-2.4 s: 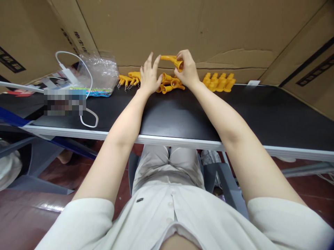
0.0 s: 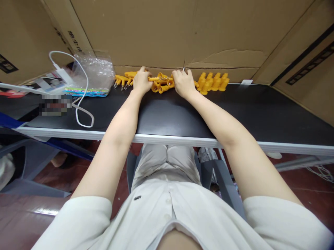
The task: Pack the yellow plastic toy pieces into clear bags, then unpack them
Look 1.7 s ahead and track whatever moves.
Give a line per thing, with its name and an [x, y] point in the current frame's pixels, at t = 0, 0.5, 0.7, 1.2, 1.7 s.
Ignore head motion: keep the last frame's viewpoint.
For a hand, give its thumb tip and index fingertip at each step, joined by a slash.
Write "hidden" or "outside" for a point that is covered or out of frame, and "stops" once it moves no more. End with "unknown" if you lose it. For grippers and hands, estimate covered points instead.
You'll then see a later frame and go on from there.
yellow plastic corkscrew with metal spiral: [152, 79] [144, 73] [143, 72] [141, 72] [143, 81]
left hand: [154, 82]/[154, 77] [148, 67]/[147, 76] [148, 71]/[146, 73] [146, 69]/[145, 65] [150, 87]/[147, 77]
right hand: [178, 78]/[173, 75] [177, 85]/[173, 85] stops

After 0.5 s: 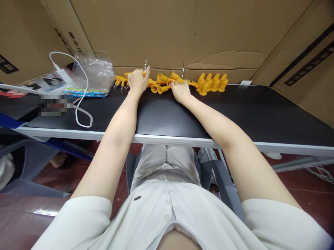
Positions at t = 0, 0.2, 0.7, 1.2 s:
yellow plastic corkscrew with metal spiral: [144, 74] [143, 73] [141, 72] [143, 81]
left hand: [148, 68]/[147, 76] [147, 72]/[145, 73] [146, 70]/[145, 66] [150, 87]/[146, 77]

